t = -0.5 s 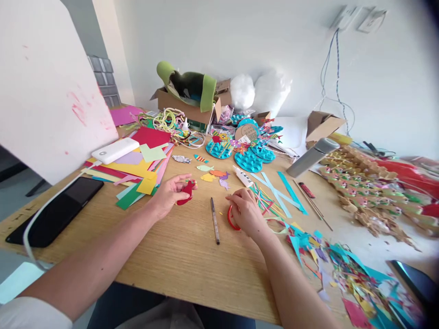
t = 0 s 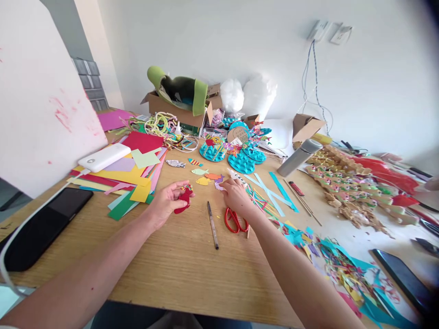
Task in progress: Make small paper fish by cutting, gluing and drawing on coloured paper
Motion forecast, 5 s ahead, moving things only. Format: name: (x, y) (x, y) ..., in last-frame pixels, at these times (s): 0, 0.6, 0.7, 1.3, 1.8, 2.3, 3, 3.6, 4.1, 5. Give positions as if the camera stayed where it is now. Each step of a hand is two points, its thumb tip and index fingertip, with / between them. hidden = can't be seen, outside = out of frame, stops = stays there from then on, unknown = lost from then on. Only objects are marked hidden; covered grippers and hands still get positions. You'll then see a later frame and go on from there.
red paper fish cutout: (183, 199) (185, 201) (184, 201) (185, 202) (190, 209) (195, 206) (197, 204) (209, 197) (200, 204) (197, 204)
left hand: (192, 203)/(190, 183) (193, 205)/(191, 184) (193, 205)/(191, 184) (193, 206)/(192, 185) (196, 215)/(196, 187) (201, 218)/(201, 193) (197, 211)/(197, 191) (197, 198)/(191, 215) (200, 205)/(198, 206) (196, 204)/(195, 206)
right hand: (224, 190)/(218, 186) (229, 193)/(219, 190) (228, 194)/(218, 191) (229, 193)/(220, 192) (204, 202)/(203, 202) (206, 203)/(206, 208) (208, 203)/(207, 207) (218, 198)/(217, 201) (210, 203)/(209, 207) (214, 197)/(211, 196)

